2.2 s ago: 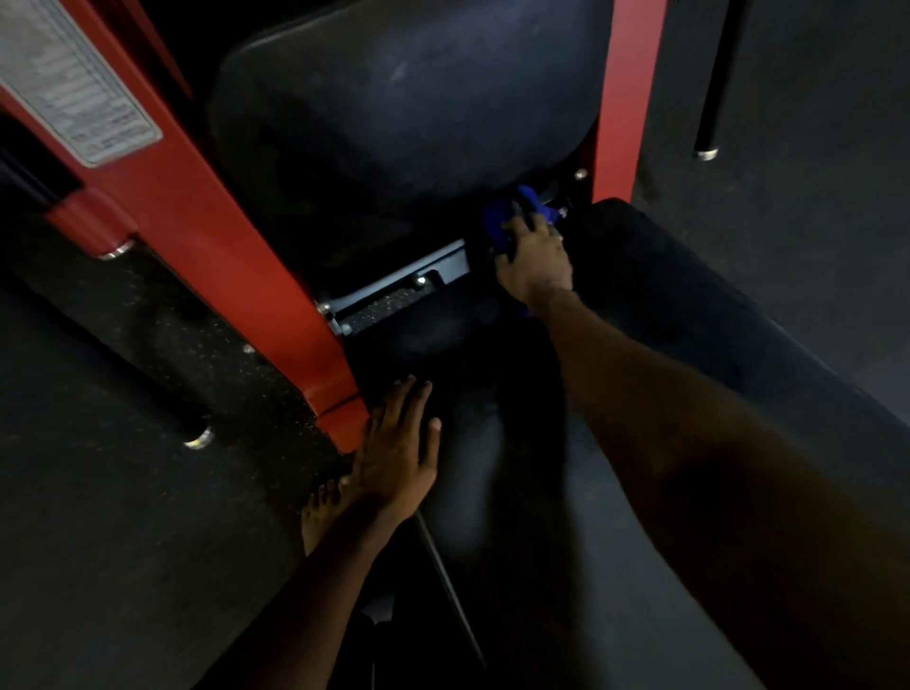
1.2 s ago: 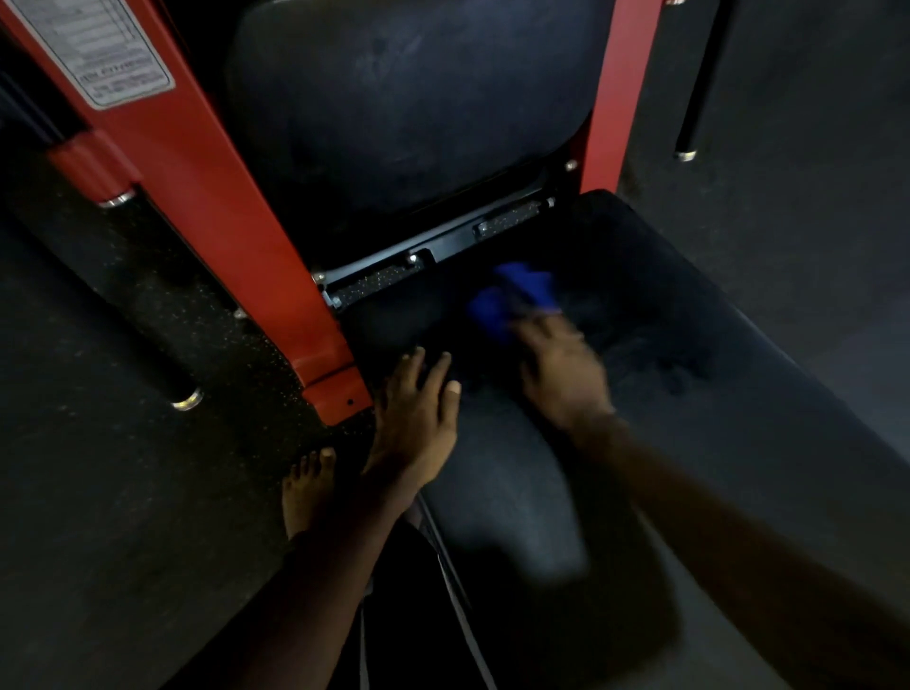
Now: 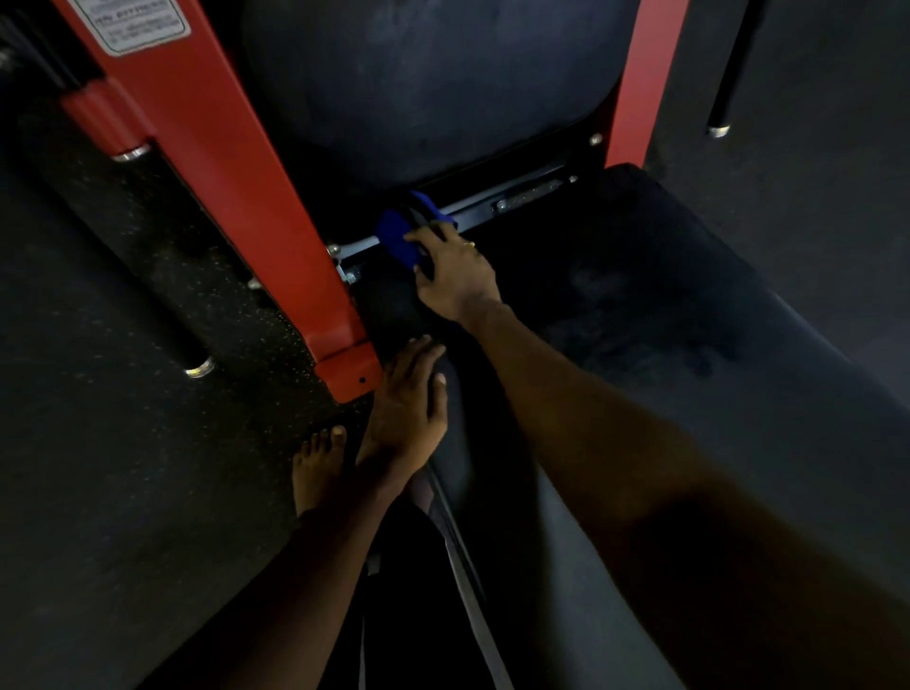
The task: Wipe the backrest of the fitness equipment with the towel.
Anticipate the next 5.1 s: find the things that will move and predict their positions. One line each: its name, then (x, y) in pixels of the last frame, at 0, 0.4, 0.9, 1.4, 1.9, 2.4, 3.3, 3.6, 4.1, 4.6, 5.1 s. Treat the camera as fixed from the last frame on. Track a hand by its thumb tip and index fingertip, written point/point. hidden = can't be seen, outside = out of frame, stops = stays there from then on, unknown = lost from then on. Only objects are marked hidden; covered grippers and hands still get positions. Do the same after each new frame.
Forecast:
blue towel with black trim: (412, 235) (520, 302) (570, 349) (558, 308) (553, 252) (498, 307) (516, 274) (571, 234) (591, 261) (618, 251) (608, 220)
left hand: (435, 371)/(435, 347) (457, 385)/(438, 347) (490, 386)/(468, 337) (500, 390)/(466, 340) (501, 390)/(469, 338) (500, 391)/(468, 340) (498, 389)/(465, 356) (498, 390)/(467, 338) stops
right hand: (420, 276)/(408, 241) (536, 359)/(528, 313) (589, 417)/(572, 370) (552, 378)/(545, 338) (555, 264)/(581, 238) (522, 319)/(511, 268) (462, 299)/(491, 249) (539, 269)/(554, 218) (563, 295)/(581, 245) (574, 288)/(597, 239) (574, 261)/(593, 212)

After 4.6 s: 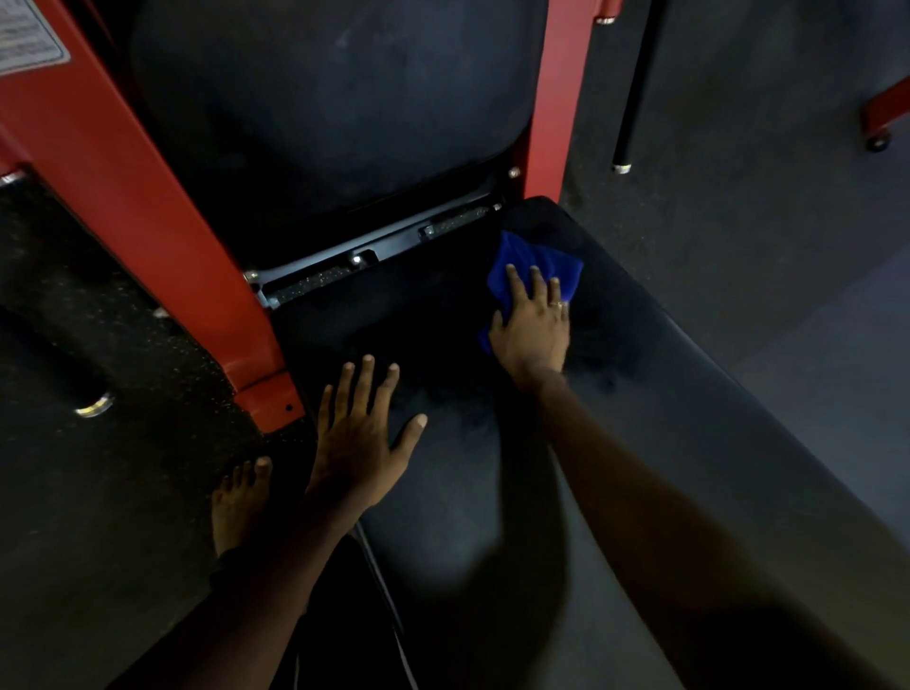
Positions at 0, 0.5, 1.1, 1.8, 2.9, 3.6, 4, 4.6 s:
blue towel with black trim: (530, 280) (521, 251) (546, 242) (562, 228) (628, 276) (441, 237) (449, 290) (605, 307)
left hand: (417, 416)/(387, 367) (417, 417)/(389, 367) (390, 385)/(386, 359) (405, 381)/(388, 356) (409, 379)/(390, 348) (368, 355)/(372, 355) (385, 363)/(368, 342) (404, 372)/(376, 346)
right hand: (492, 315)/(512, 268) (492, 288)/(508, 243) (520, 276)/(537, 235) (535, 271)/(549, 230) (585, 297)/(613, 263) (418, 277)/(412, 238) (458, 335)/(452, 284) (580, 352)/(588, 302)

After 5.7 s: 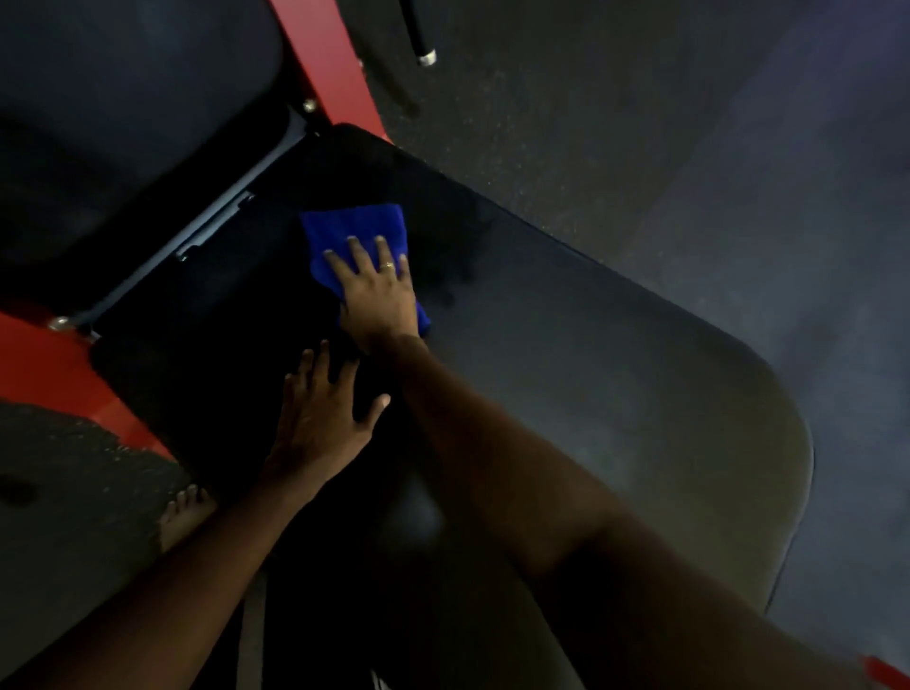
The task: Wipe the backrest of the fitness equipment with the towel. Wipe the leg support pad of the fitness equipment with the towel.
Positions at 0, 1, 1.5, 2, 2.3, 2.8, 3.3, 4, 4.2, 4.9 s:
blue towel with black trim: (361, 256) (479, 288) hidden hidden hidden hidden hidden outside outside outside
left hand: (382, 399)/(352, 354) (372, 352)/(362, 331) unknown
right hand: (344, 304)/(336, 256) (468, 331)/(466, 269) unknown

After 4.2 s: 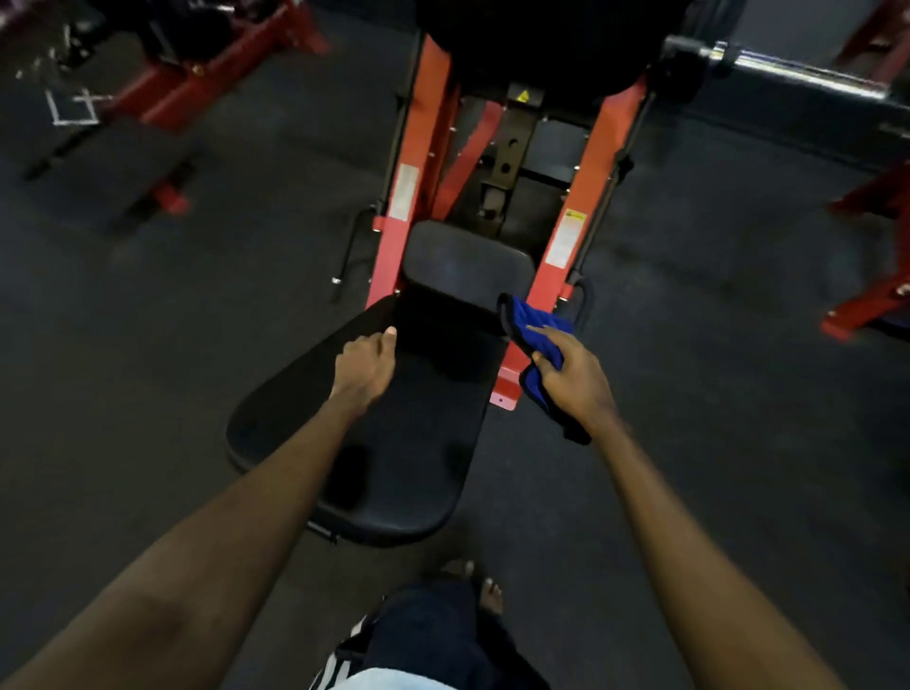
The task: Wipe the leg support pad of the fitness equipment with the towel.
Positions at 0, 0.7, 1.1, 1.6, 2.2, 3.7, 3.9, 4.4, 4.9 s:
blue towel with black trim: (537, 354) (489, 303) (455, 371) (436, 339) (417, 349) (386, 318) (388, 304) (400, 318) (439, 330)
left hand: (389, 332)/(386, 348) (394, 344)/(392, 347) (404, 355)/(389, 346) (403, 352)/(387, 347) (387, 346)/(374, 339) (389, 343)/(373, 331) stops
right hand: (538, 358)/(532, 329) (484, 305)/(478, 287) (458, 379)/(445, 363) (435, 348)/(430, 336) (416, 364)/(408, 349) (388, 329)/(383, 317) (389, 312)/(387, 300) (399, 330)/(395, 318) (435, 341)/(432, 329)

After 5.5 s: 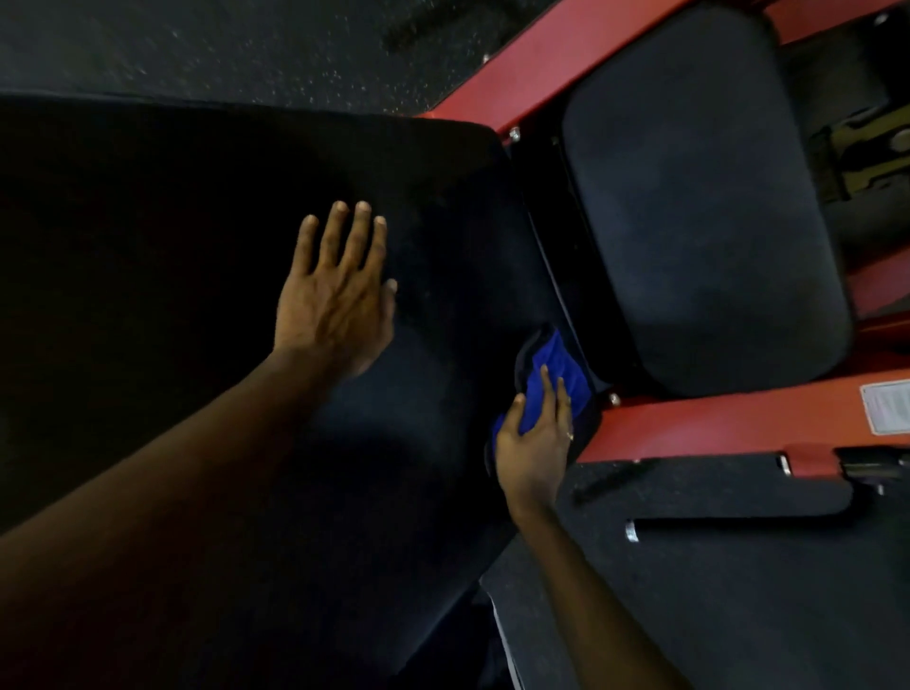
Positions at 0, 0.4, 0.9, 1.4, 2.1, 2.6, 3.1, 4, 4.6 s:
blue towel with black trim: (546, 387) (583, 381) (527, 298) (491, 177) (528, 306) (434, 146) (581, 365) (468, 194) (466, 135)
left hand: (389, 281)/(368, 216) (409, 292)/(396, 231) stops
right hand: (521, 398)/(545, 370) (557, 380)/(586, 367) (502, 308)/(528, 280) (458, 202)/(472, 169) (501, 323)/(516, 292) (427, 171)/(438, 139) (562, 356)/(585, 341) (457, 203)/(465, 165) (441, 149)/(456, 117)

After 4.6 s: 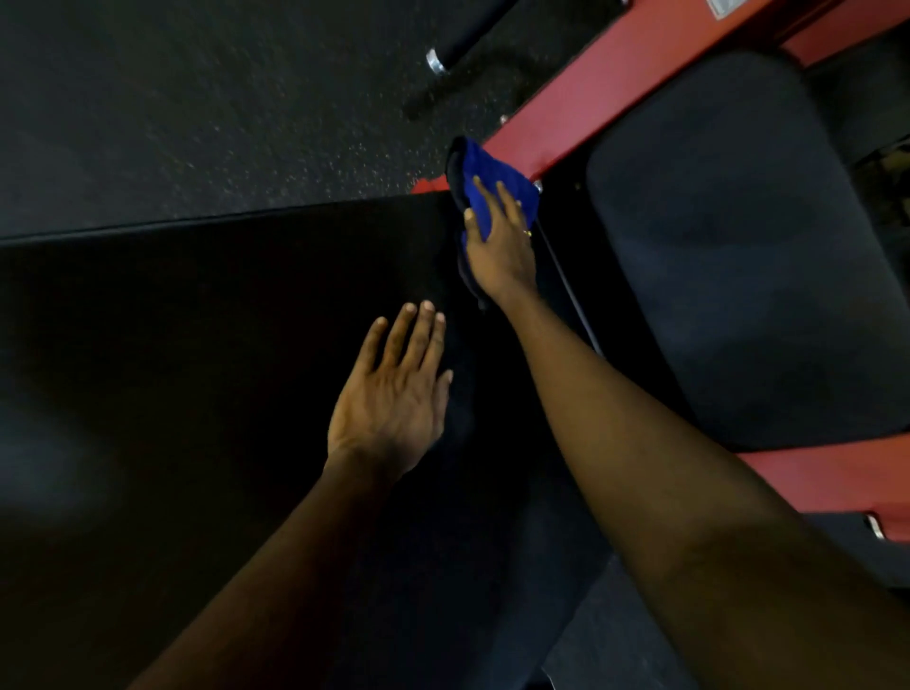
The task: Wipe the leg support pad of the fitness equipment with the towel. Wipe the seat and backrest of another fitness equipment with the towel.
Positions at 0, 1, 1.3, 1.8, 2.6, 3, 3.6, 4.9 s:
blue towel with black trim: (489, 202) (642, 434) (591, 332) (565, 346) (608, 432) (611, 474) hidden hidden
left hand: (447, 367)/(432, 307) (451, 369)/(431, 306) (452, 371)/(434, 308) (448, 370)/(431, 310) (442, 383)/(431, 330) (368, 395)/(384, 357) unknown
right hand: (465, 218)/(477, 185) (616, 425)/(636, 414) (574, 330)/(591, 309) (519, 352)/(538, 321) (585, 432)/(600, 409) (607, 452)/(599, 425) unknown

